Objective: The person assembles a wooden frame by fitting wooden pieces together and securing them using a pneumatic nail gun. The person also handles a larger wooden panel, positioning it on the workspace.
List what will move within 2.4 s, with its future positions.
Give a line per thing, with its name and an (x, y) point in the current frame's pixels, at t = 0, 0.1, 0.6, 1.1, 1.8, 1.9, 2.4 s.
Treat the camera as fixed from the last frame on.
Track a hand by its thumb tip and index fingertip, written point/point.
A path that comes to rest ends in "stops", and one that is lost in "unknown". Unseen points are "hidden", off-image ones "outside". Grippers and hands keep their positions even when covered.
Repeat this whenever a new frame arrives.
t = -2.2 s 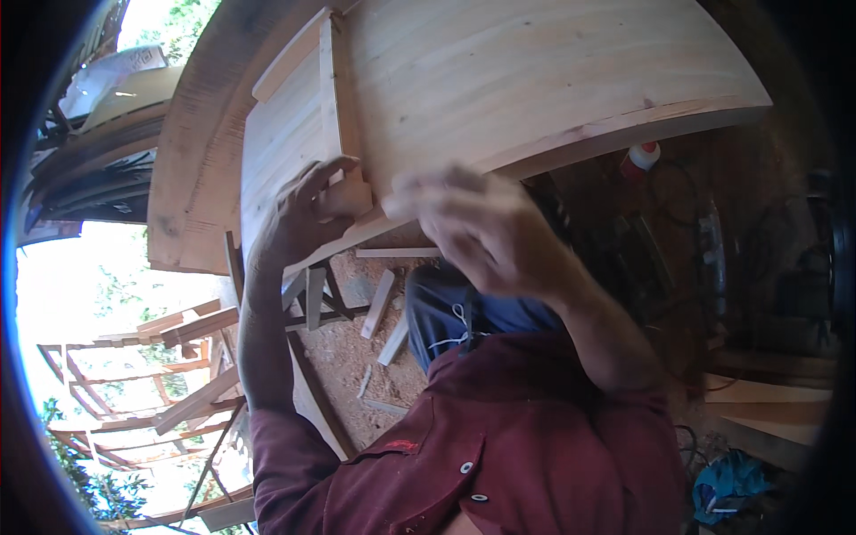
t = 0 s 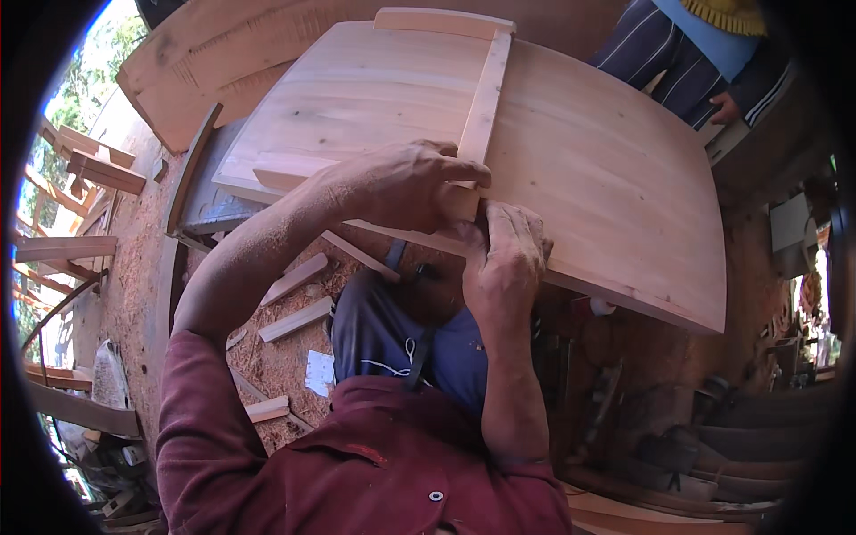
right hand: (466, 223)/(489, 206) (470, 224)/(491, 204) (470, 223)/(491, 203) (466, 224)/(492, 198) (466, 223)/(485, 200) (468, 223)/(487, 199) (543, 372)/(566, 362)

